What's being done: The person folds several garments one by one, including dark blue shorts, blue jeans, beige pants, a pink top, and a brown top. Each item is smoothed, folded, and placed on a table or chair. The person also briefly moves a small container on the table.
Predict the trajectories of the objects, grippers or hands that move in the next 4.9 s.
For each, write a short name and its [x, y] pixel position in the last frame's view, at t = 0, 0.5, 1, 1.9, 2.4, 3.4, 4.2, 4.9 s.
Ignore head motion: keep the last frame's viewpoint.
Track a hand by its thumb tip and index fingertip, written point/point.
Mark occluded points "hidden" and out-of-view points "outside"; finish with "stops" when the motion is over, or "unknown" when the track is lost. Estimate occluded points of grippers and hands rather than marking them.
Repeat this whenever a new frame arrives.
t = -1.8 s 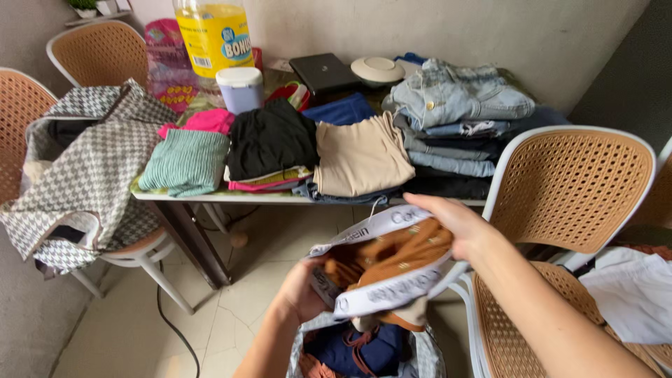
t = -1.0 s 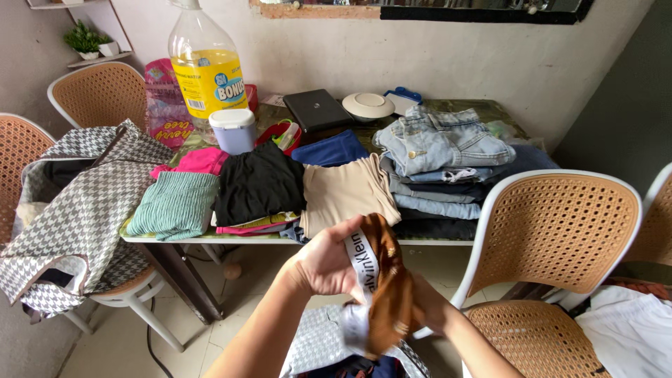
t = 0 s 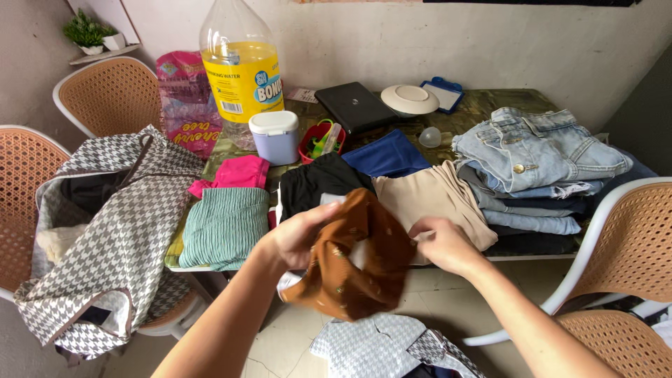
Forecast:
brown floral underwear with white waistband: [355, 257] [375, 262] [374, 243] [323, 207] [327, 202] [338, 229] [335, 139] [260, 148]
left hand: [336, 205]/[360, 211] [368, 205]/[377, 206] [333, 198]/[322, 187] [223, 130]/[227, 141] [257, 108]/[275, 108] [285, 202]/[291, 205] [325, 73]/[337, 80] [238, 135]/[249, 144]
right hand: [413, 249]/[408, 241] [405, 225]/[383, 226] [439, 197]/[414, 171] [403, 192]/[393, 183] [408, 196]/[403, 180] [403, 220]/[396, 207] [317, 165]/[336, 160] [268, 137]/[264, 135]

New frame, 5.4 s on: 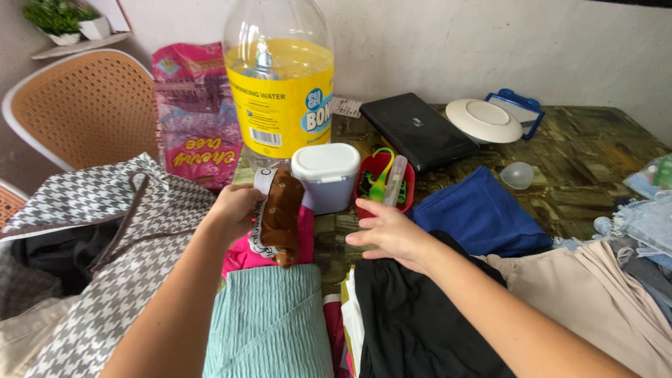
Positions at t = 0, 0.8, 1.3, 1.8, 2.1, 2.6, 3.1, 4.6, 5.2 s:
brown floral underwear with white waistband: [277, 213] [278, 229] [303, 259] stops
left hand: [264, 194]/[271, 191] [260, 227]/[253, 207] [378, 285]/[370, 266] outside outside outside outside outside outside
right hand: [351, 240]/[360, 202] [436, 240]/[423, 235] [557, 367]/[539, 362] outside outside outside outside outside outside

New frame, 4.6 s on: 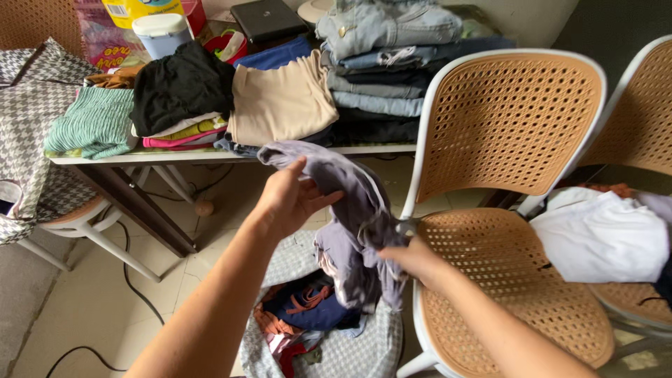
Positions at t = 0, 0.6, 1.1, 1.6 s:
grayish-purple garment: [354, 226] [423, 221] [370, 174] [355, 141]
left hand: [307, 159]/[327, 168] [378, 204]/[379, 197] [399, 147]/[380, 132] [280, 75]/[297, 89]
right hand: [380, 254]/[386, 253] [444, 115]/[432, 125] [370, 111]/[368, 120] [439, 148]/[439, 138]

